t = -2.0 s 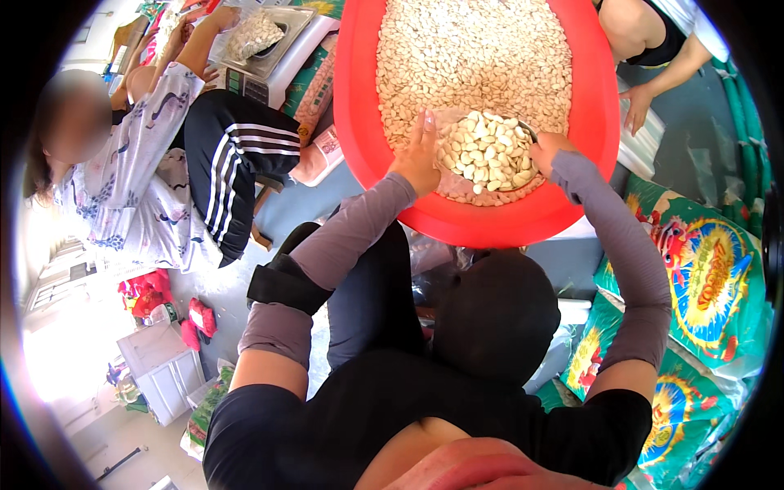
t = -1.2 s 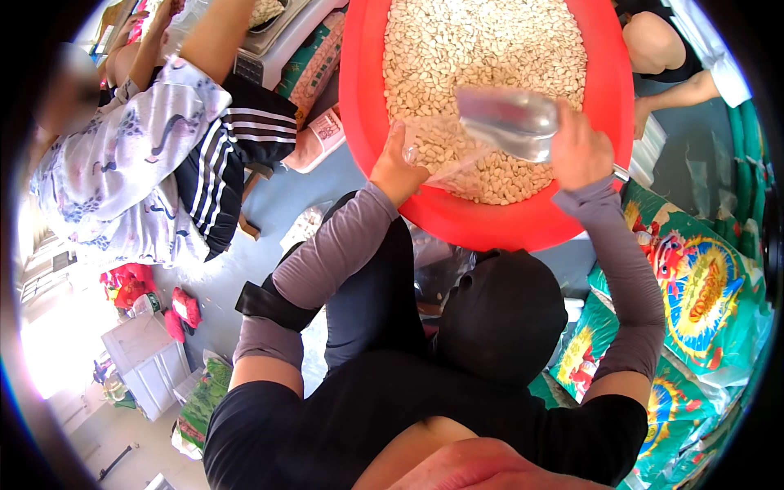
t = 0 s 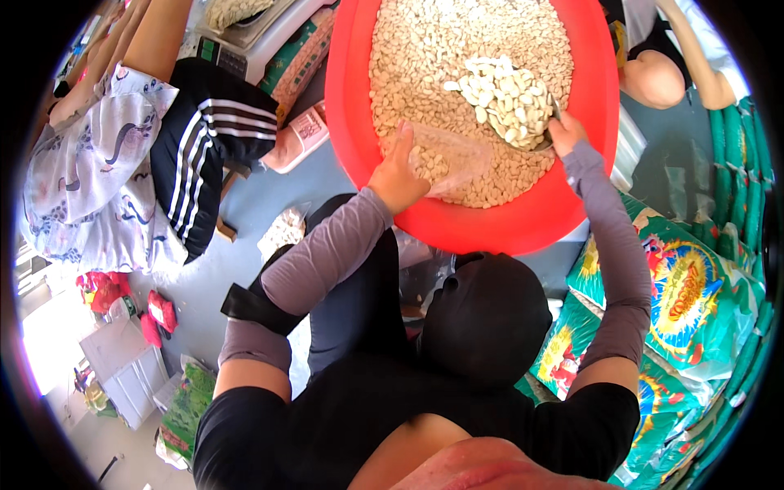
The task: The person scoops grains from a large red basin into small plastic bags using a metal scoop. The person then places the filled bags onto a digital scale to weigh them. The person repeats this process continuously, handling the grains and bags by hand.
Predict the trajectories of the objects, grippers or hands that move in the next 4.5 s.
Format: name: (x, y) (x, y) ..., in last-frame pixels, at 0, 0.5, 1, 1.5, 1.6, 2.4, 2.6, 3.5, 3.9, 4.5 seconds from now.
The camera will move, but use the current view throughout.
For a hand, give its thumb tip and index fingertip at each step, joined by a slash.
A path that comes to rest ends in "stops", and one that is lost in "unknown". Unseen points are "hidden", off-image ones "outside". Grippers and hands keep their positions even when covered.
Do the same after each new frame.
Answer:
metal scoop: (514, 108) (430, 148) (528, 143) (484, 158) (485, 150) (485, 139) stops
small clear plastic bag: (447, 160) (427, 158) (427, 142) (298, 114) (300, 121) (269, 138) (253, 147) (290, 175) (297, 179) (254, 2)
left hand: (423, 182)/(405, 129) (427, 175)/(400, 126) (413, 163)/(394, 119) (264, 153)/(237, 98) (261, 145)/(239, 104) (219, 171)/(197, 143) (221, 176)/(193, 145) (268, 206)/(261, 187) (261, 198)/(258, 184) (485, 350)/(499, 263)
right hand: (550, 119)/(542, 117) (468, 148)/(473, 141) (555, 151)/(561, 138) (513, 160)/(527, 141) (522, 159)/(536, 138) (547, 246)/(556, 241) (544, 251)/(552, 247) (526, 222)/(543, 209) (540, 242)/(543, 235) (604, 253)/(568, 227)

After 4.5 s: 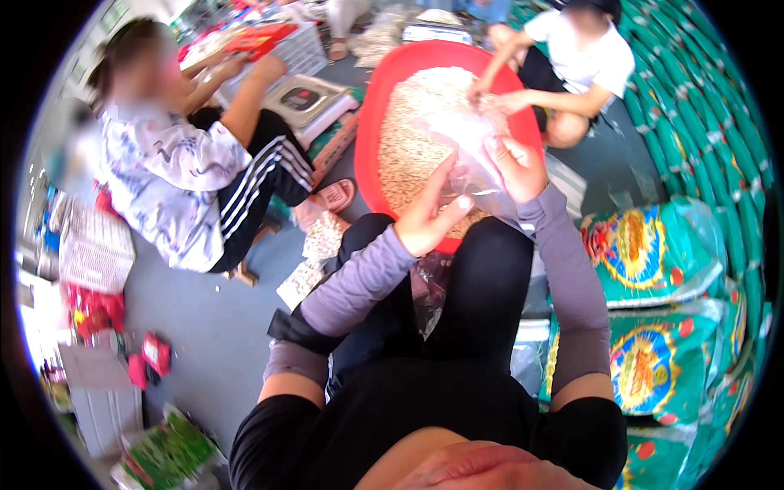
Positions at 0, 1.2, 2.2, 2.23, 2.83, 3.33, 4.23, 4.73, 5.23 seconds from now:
metal scoop: (458, 204) (458, 204) (458, 204) (458, 204) (456, 212) (490, 152) (432, 155) (451, 162) (420, 179)
small clear plastic bag: (472, 153) (407, 210) (445, 163) (443, 163) (428, 213) (431, 209) (442, 216) stops
left hand: (461, 201)/(455, 163) (400, 188)/(398, 189) (388, 157)/(397, 169) (382, 156)/(393, 170) (397, 184)/(400, 201) (396, 188)/(396, 188) (419, 216)/(415, 204) (422, 220)/(420, 199) (422, 221)/(420, 200)
right hand: (492, 142)/(481, 151) (428, 164)/(430, 165) (508, 124)/(500, 128) (506, 125)/(499, 129) (476, 208)/(481, 208) (495, 169)/(503, 171) (446, 164)/(450, 162) (462, 176)/(472, 174) (438, 189)/(442, 186)

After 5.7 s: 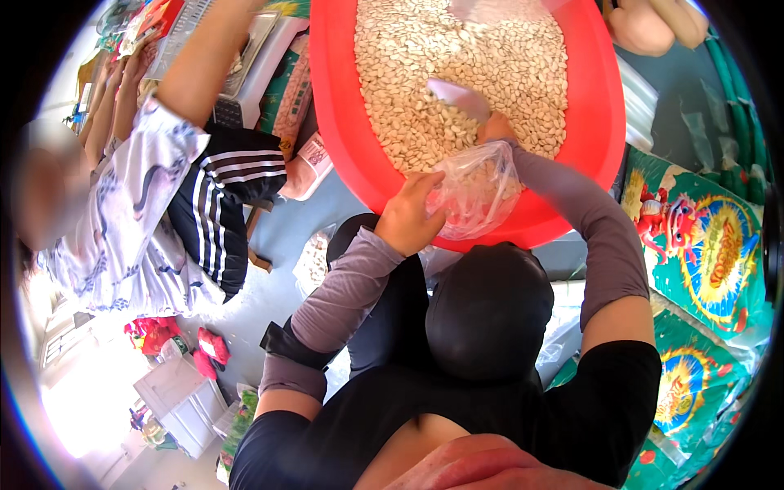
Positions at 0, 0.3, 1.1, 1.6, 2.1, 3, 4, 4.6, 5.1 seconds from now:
metal scoop: (459, 98) (422, 130) (486, 116) (423, 140) (472, 78) (422, 127) (416, 75) (432, 132) (451, 75)
small clear plastic bag: (475, 190) (473, 194) (475, 193) (477, 193) (457, 167) (429, 134) (442, 176) (458, 173) (461, 174)
left hand: (442, 211)/(438, 177) (445, 210)/(442, 178) (445, 210)/(445, 180) (447, 211)/(447, 179) (432, 184)/(421, 144) (440, 166)/(444, 115) (415, 209)/(414, 157) (430, 208)/(436, 156) (430, 206)/(429, 149)
right hand: (479, 126)/(493, 118) (431, 170)/(430, 162) (501, 144)/(510, 135) (453, 167)/(456, 171) (504, 99)/(508, 110) (466, 142)/(470, 147) (438, 99)/(446, 89) (459, 136)/(448, 140) (488, 93)/(489, 105)

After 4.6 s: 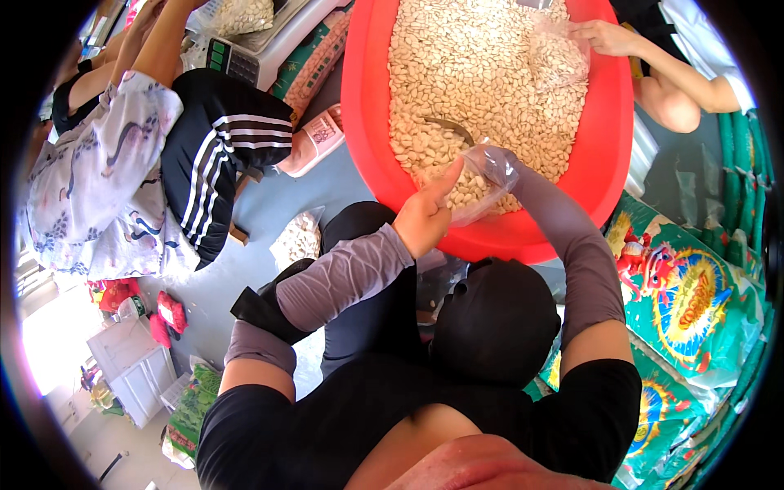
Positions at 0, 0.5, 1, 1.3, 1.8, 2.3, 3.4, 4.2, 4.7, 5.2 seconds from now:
metal scoop: (446, 137) (479, 87) (511, 169) (455, 156) (521, 184) (520, 161) (520, 161) (520, 161) hidden hidden
small clear plastic bag: (478, 184) (481, 185) (468, 181) (457, 168) (462, 158) (325, 159) (328, 178) (317, 204) stops
small clear plastic bag: hidden hidden hidden hidden hidden hidden hidden hidden (505, 166) (483, 145)
left hand: (440, 211)/(457, 162) (441, 209)/(452, 154) (447, 197)/(446, 140) (433, 188)/(420, 133) (415, 183)/(402, 121) (249, 223)/(213, 128) (306, 192)/(301, 180) (483, 175)/(495, 158) (515, 197)/(527, 187) (437, 118)/(440, 114)
right hand: (474, 147)/(461, 148) (511, 113)/(509, 125) (557, 177)/(553, 187) (499, 174)/(503, 136) (529, 202)/(552, 167) (486, 146)/(489, 105) (546, 251)/(557, 246) (586, 218)/(591, 207) (498, 163)/(501, 164) (523, 157)/(533, 149)

